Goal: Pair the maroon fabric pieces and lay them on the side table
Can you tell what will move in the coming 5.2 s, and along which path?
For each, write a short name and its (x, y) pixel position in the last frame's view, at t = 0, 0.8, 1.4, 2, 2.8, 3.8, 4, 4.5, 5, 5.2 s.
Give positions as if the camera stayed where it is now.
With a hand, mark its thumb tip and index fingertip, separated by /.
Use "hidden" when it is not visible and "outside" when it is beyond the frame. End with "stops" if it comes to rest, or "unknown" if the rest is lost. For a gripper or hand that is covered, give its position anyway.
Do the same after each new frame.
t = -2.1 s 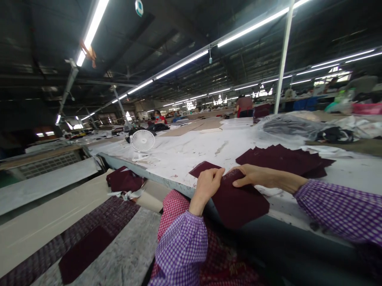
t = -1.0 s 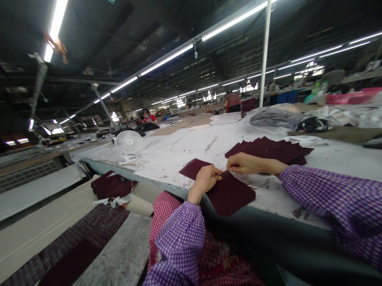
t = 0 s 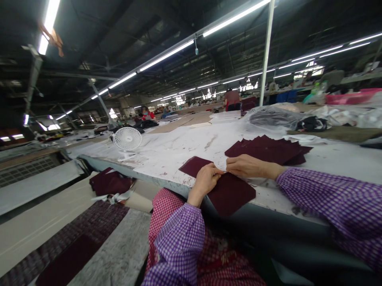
maroon fabric piece: (230, 195) (230, 194) (230, 195) (229, 195) (229, 196) (257, 159) hidden hidden hidden hidden
maroon fabric piece: (194, 166) (194, 166) (194, 166) (194, 166) (194, 166) (216, 187) (223, 202) (224, 196) (227, 196) (227, 196)
left hand: (220, 175)/(227, 173) (213, 177)/(216, 176) (208, 178)/(211, 183) (202, 180)/(205, 183) (195, 180)/(198, 180) (210, 199)/(213, 203) (214, 193)/(214, 196) (213, 174)/(212, 175) (217, 176)/(217, 175) (217, 176)/(217, 175)

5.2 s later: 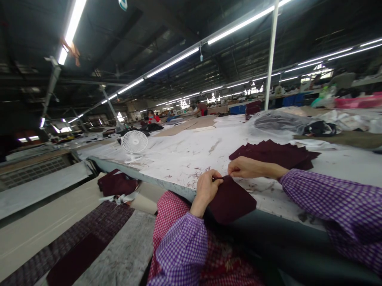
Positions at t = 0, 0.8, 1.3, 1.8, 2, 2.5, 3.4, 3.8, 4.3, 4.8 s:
left hand: (221, 180)/(221, 179) (219, 180)/(223, 182) (219, 180)/(223, 182) (213, 181)/(217, 182) (211, 182)/(215, 184) (210, 183)/(214, 185) (202, 182)/(205, 182) (203, 183)/(206, 187) (199, 185)/(202, 188) (200, 182)/(199, 178)

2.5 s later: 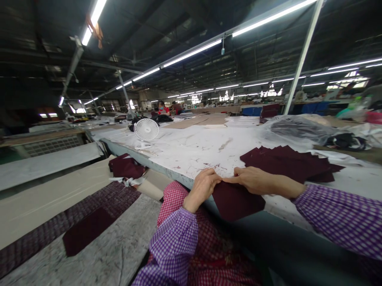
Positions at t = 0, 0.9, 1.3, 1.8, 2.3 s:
left hand: (220, 180)/(223, 182) (212, 177)/(215, 178) (213, 179)/(215, 183) (208, 179)/(211, 183) (210, 177)/(209, 173)
right hand: (244, 181)/(225, 182) (230, 178)/(221, 179) (232, 181)/(216, 181) (232, 180)/(215, 182) (226, 184)/(219, 176)

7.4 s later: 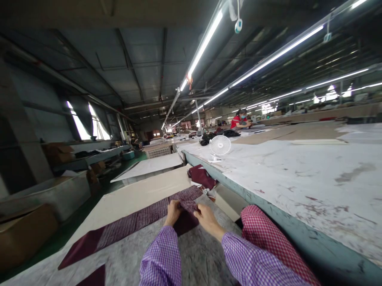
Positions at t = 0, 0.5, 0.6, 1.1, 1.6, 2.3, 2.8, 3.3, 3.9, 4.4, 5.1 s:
stack of maroon fabric pieces with speckled backing: (186, 218) (184, 221) (189, 216) (187, 212) (194, 177) (258, 161) (341, 212) stops
left hand: (183, 209)/(183, 206) (185, 203)/(185, 200) (186, 207)/(187, 205) (184, 207)/(184, 205) (186, 176)/(184, 169) (247, 167)/(227, 152) (267, 198)/(257, 187) (303, 210)/(314, 210) (375, 247)/(370, 243) outside/(363, 235) outside/(380, 223)
right hand: (197, 213)/(196, 215) (191, 219)/(188, 211) (197, 210)/(195, 213) (205, 222)/(200, 224) (218, 193)/(209, 193) (260, 161)/(257, 136) (350, 209)/(330, 187) (377, 255)/outside (372, 236)/outside unknown

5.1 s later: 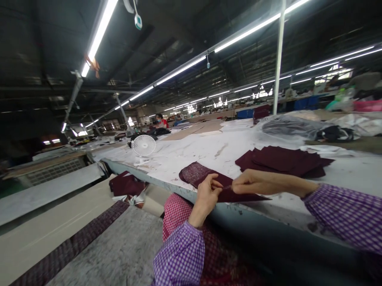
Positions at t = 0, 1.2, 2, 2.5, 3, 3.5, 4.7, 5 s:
maroon fabric piece: (240, 195) (255, 207) (256, 207) (256, 208) (254, 208) stops
left hand: (221, 187)/(219, 176) (239, 185)/(244, 184) (241, 184)/(245, 187) (240, 184)/(245, 186) (226, 190)/(230, 194) (219, 190)/(220, 192) (217, 192)/(219, 192) (217, 193)/(220, 197)
right hand: (234, 187)/(241, 196) (252, 176)/(249, 179) (250, 179)/(250, 182) (252, 181)/(242, 186) (254, 185)/(237, 188) (252, 187)/(232, 189) (243, 191)/(222, 194) (243, 191)/(220, 195)

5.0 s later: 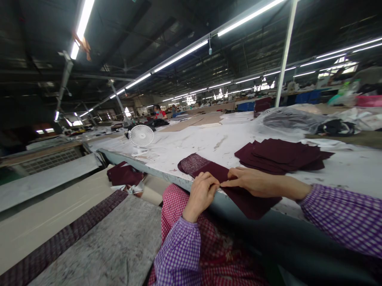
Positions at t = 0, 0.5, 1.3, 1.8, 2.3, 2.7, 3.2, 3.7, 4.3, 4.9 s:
maroon fabric piece: (252, 199) (252, 196) (265, 160) hidden hidden hidden hidden hidden hidden hidden
maroon fabric piece: hidden hidden hidden hidden (216, 171) (246, 147) (224, 187) (223, 186) (238, 198) (246, 198)
left hand: (217, 184)/(220, 188) (216, 190)/(216, 184) (208, 178)/(211, 181) (202, 170)/(204, 172) (211, 175)/(210, 179) (208, 168)/(208, 167) (210, 181)/(207, 167) (210, 180)/(209, 166) (226, 167)/(228, 170) (233, 178)/(236, 175)
right hand: (242, 182)/(220, 186) (243, 185)/(235, 167) (253, 151)/(252, 152) (214, 175)/(217, 180) (216, 162)/(221, 167) (240, 133)/(244, 139) (220, 175)/(221, 180) (222, 171)/(218, 168) (241, 173)/(230, 170) (248, 171)/(244, 172)

